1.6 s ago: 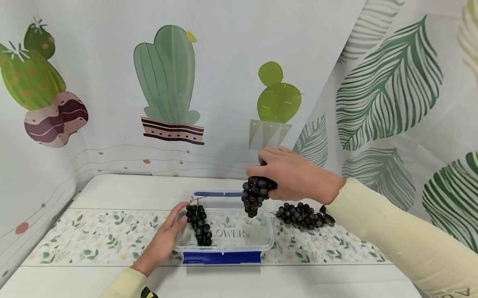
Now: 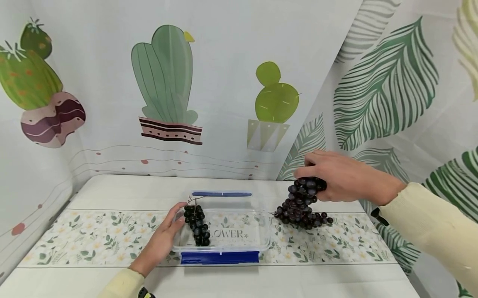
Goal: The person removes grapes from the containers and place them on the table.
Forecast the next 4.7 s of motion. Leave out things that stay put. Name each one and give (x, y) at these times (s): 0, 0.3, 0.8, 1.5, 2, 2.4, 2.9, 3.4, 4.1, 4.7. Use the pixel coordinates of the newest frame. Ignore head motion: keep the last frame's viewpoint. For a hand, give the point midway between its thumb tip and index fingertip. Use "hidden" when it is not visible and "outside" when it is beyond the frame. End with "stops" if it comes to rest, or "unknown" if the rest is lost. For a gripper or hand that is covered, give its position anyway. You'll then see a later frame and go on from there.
purple grape bunch: (304, 195) (313, 197) (328, 205) (341, 218) (345, 226) (328, 234) (309, 238) (299, 239) (293, 237) (297, 238)
right hand: (310, 189) (319, 193) (333, 200) (350, 209) (352, 216) (333, 228) (309, 233) (295, 237) (288, 233) (281, 223)

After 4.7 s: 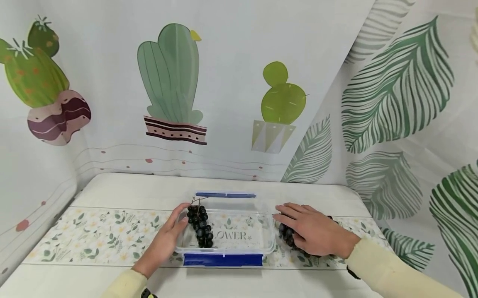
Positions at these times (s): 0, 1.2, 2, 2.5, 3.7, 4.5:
right hand: (285, 226) (257, 224) (238, 224) (219, 223) (190, 222) (186, 227)

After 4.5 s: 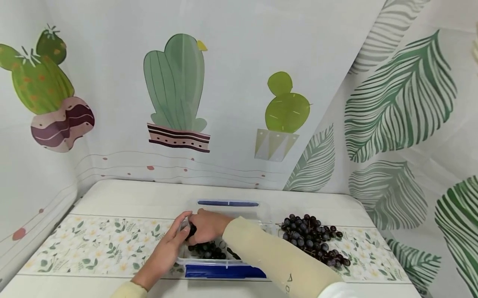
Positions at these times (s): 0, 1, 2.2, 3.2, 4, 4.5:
greenish-black grape bunch: (204, 243) (210, 245) (225, 231) (241, 228) (295, 228) (333, 247)
right hand: (188, 236) (196, 242) (213, 223) (234, 212) (295, 218) (330, 241)

